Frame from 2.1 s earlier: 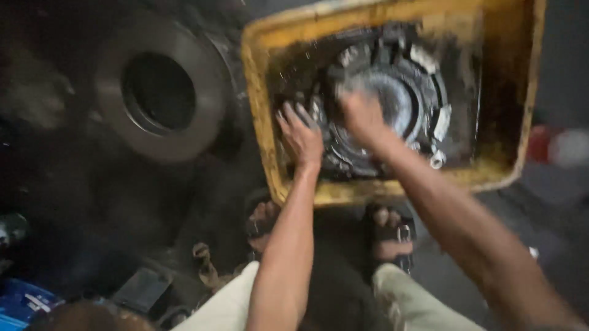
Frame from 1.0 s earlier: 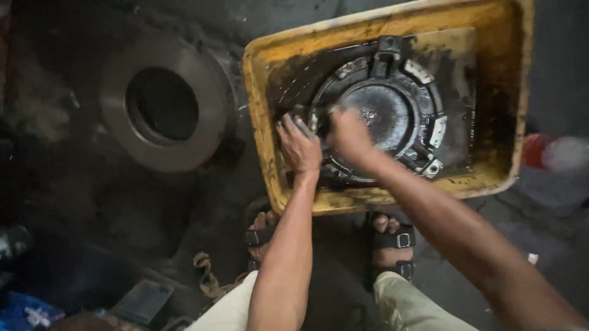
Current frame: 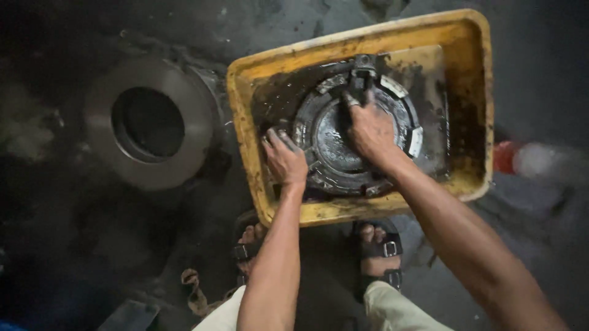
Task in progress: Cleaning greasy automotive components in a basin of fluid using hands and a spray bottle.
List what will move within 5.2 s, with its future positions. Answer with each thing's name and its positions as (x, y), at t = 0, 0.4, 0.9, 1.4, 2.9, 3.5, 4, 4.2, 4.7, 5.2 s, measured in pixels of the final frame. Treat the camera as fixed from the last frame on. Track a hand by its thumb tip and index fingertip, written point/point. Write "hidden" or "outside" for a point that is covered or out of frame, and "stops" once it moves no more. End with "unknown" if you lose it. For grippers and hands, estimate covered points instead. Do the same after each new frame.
dark greasy scrubbing rag: (355, 99) (355, 97) (357, 96) (360, 92) (361, 98) (323, 141) (314, 146) (315, 149) (316, 153) (326, 154)
left hand: (283, 133)/(270, 128) (284, 134)/(268, 126) (288, 130)/(274, 125) (288, 131)/(273, 126) (285, 130)/(273, 126) (279, 159)/(286, 155) (273, 163)/(287, 155) stops
right hand: (354, 120)/(352, 109) (354, 119)/(350, 108) (347, 100)/(360, 103) (353, 104)/(354, 94) (356, 104)/(363, 96) (318, 152)/(321, 144) (318, 152)/(308, 140) (309, 155)/(303, 148) (315, 162)/(311, 154) (335, 172)/(325, 153)

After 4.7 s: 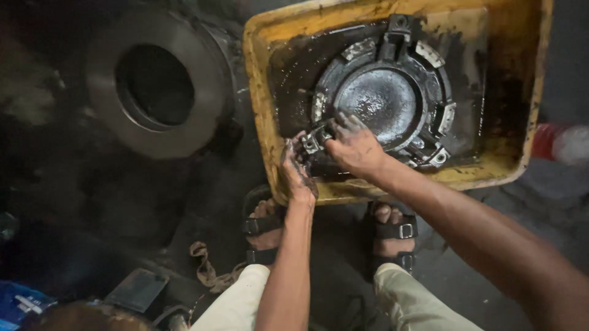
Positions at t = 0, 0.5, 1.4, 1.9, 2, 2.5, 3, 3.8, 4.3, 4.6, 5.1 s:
dark greasy scrubbing rag: (333, 134) (344, 136) (348, 139) (345, 99) (343, 117) (342, 121) (327, 135) (360, 132) (407, 132) (401, 110) (373, 94)
right hand: (331, 143)/(327, 135) (352, 156)/(343, 135) (356, 145)/(347, 129) (357, 106)/(344, 86) (354, 141)/(336, 120) (338, 134)/(335, 126) (333, 157)/(317, 139) (364, 142)/(366, 134) (404, 107)/(414, 101) (403, 88)/(404, 102) (376, 72)/(377, 96)

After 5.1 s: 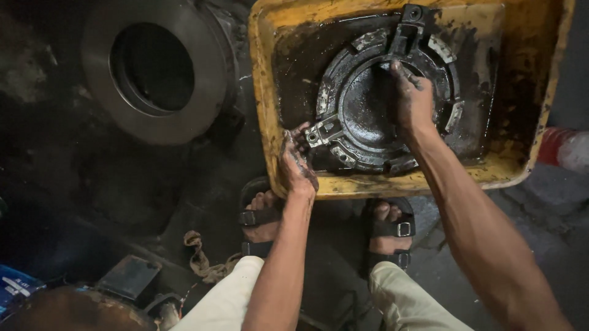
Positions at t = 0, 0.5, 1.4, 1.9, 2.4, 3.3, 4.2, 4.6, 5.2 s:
dark greasy scrubbing rag: (391, 87) (386, 82) (409, 37) (414, 35) (406, 38) (423, 34) (434, 141) (441, 129) (444, 150)
left hand: (290, 138)/(305, 126) (288, 134)/(305, 126) (336, 110)/(322, 75) (339, 103)/(323, 72) (335, 95)/(321, 69) (346, 111)/(322, 78) (340, 99)/(321, 77) (341, 102)/(320, 74) (334, 99)/(319, 75)
right hand: (397, 64)/(395, 90) (386, 80)/(405, 77) (403, 57)/(400, 45) (415, 66)/(418, 36) (400, 61)/(414, 60) (415, 64)/(421, 46) (438, 167)/(433, 152) (455, 146)/(449, 130) (451, 154)/(451, 147)

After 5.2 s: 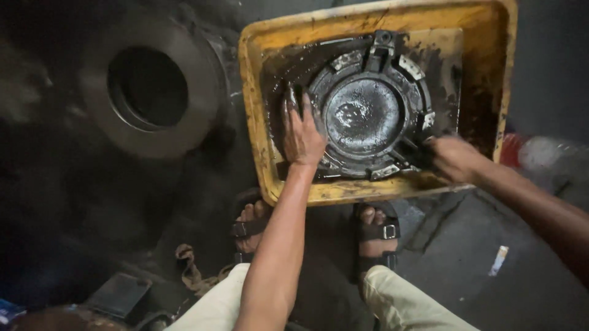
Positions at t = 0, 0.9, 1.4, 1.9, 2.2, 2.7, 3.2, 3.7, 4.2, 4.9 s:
round metal clutch pressure plate: (366, 114) (408, 114) stops
clear spray bottle with yellow and blue head: (548, 154) outside outside outside outside outside (540, 215) (475, 218) (473, 211) (469, 210)
right hand: (430, 157)/(429, 150) outside outside outside outside outside (544, 221)/(537, 214) (484, 230)/(473, 214) (480, 224)/(474, 203) (461, 216)/(466, 207)

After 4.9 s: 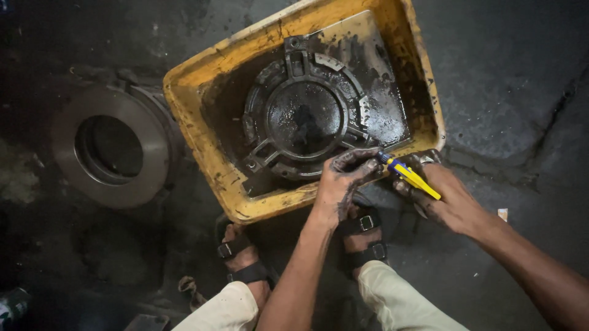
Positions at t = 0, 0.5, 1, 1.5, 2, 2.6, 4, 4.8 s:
clear spray bottle with yellow and blue head: (416, 184) (422, 185) (434, 186) (437, 189) (442, 190) (435, 185) (427, 187) (427, 185)
left hand: (374, 166)/(377, 151) (378, 166)/(380, 150) (367, 164)/(371, 150) (378, 171)/(385, 152) (399, 163)/(401, 150) (396, 158)/(395, 141) (394, 157)/(400, 151) (356, 139)/(369, 135)
right hand: (413, 191)/(419, 181) (427, 195)/(418, 173) (416, 187)/(414, 179) (422, 193)/(428, 186) (432, 192)/(442, 192) (427, 190)/(426, 184) (410, 186)/(420, 179) (410, 182)/(410, 172)

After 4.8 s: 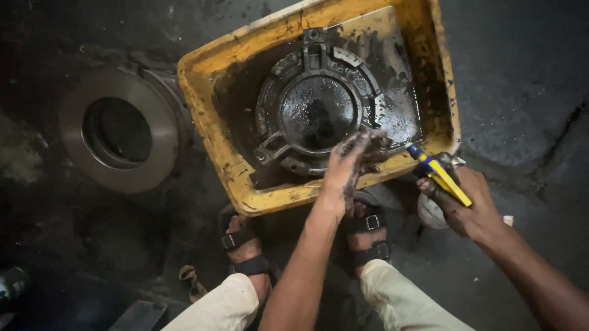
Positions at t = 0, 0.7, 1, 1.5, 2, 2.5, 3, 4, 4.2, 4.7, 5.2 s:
clear spray bottle with yellow and blue head: (437, 188) (440, 190) (439, 189) (432, 184) (433, 186) (438, 191) (451, 190) (453, 211) (453, 210) (452, 211) (437, 209)
left hand: (369, 138)/(381, 135) (343, 124)/(375, 120) (339, 124)/(373, 118) (313, 129)/(347, 120) (298, 132)/(330, 124) (295, 134)/(327, 124) (291, 135)/(319, 122) (279, 140)/(306, 123) (277, 142)/(305, 123) (272, 139)/(302, 123) (242, 146)/(271, 128)
right hand: (421, 184)/(420, 174) (424, 190)/(428, 181) (423, 186)/(423, 179) (421, 185)/(428, 183) (424, 180)/(429, 177) (432, 185)/(431, 177) (444, 189)/(448, 178) (440, 208)/(450, 201) (441, 210)/(451, 203) (438, 212)/(446, 202) (433, 212)/(430, 192)

